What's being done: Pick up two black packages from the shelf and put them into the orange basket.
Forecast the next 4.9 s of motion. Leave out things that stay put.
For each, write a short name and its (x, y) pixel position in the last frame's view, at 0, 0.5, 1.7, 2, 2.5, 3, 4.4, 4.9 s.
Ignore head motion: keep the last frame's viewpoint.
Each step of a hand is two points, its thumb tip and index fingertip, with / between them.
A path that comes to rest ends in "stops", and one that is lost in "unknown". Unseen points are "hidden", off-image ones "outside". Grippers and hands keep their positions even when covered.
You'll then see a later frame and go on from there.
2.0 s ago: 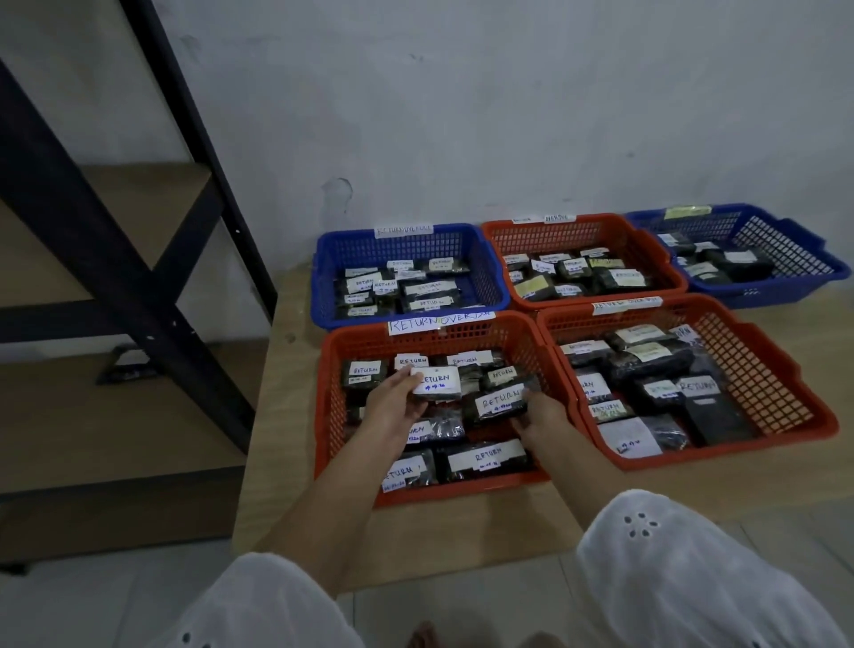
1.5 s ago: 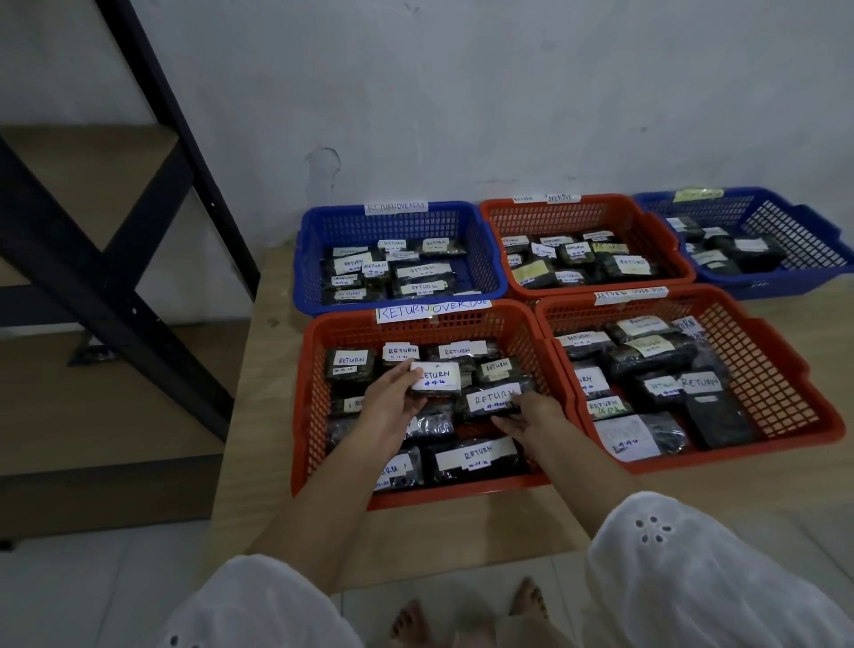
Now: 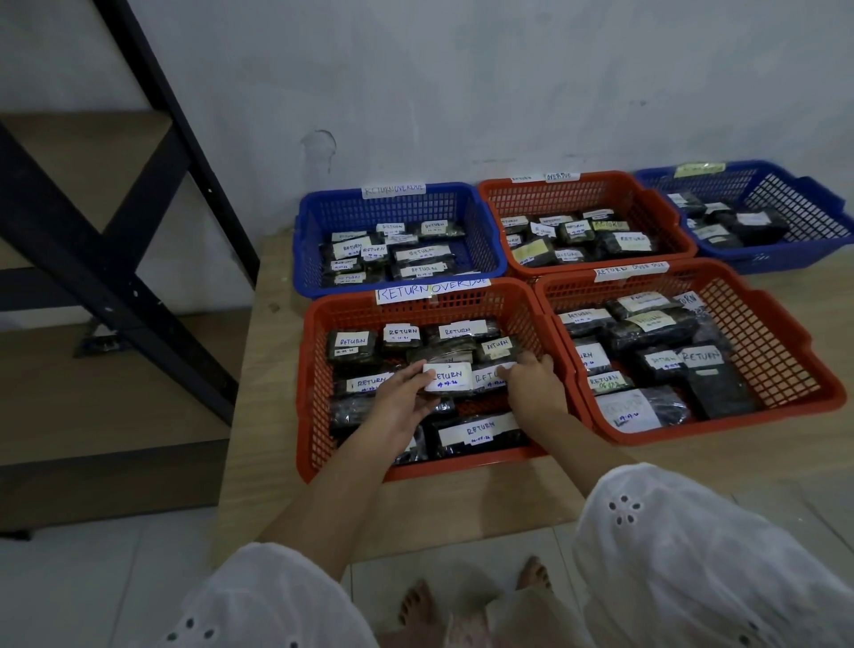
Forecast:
small black package with white RETURN label: (448, 378) (468, 378) (482, 398) stops
left hand: (433, 375)/(431, 364) (455, 374)/(450, 364) (316, 380)/(301, 350) (313, 384)/(296, 351) (314, 384)/(295, 351) (314, 384)/(297, 350) (321, 380)/(306, 347) (315, 383)/(305, 350)
right hand: (526, 383)/(501, 366) (495, 351)/(490, 360) (493, 400)/(486, 384) (492, 397)/(486, 381) (498, 395)/(491, 380) (488, 399)/(488, 384) (491, 391)/(485, 384) (493, 386)/(475, 378)

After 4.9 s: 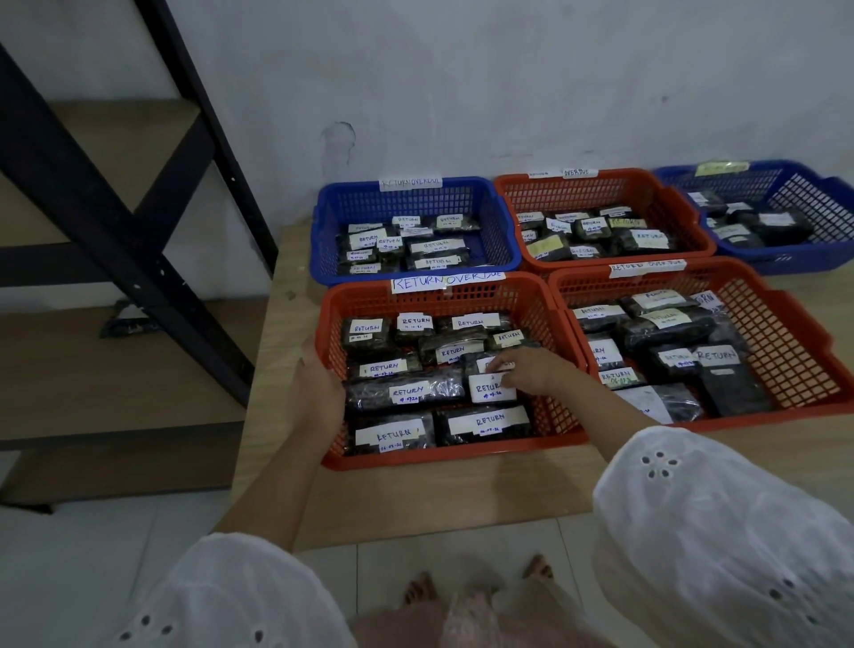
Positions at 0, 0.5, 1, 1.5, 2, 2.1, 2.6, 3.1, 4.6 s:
small black package with white RETURN label: (492, 387) (491, 389) (494, 391) (497, 392) (482, 400) (469, 415) (472, 417) (455, 434) (454, 435)
black package with long white label: (486, 424) (486, 424) (486, 424) (486, 424) (486, 424) (486, 424) (477, 431) (502, 430) (516, 398)
right hand: (503, 377)/(486, 369) (454, 364)/(456, 347) (424, 402)/(412, 359) (502, 393)/(487, 370) (488, 394)/(479, 388) (470, 403)/(463, 401) (470, 402)/(470, 403) (447, 421)/(442, 420) (447, 432)/(444, 419)

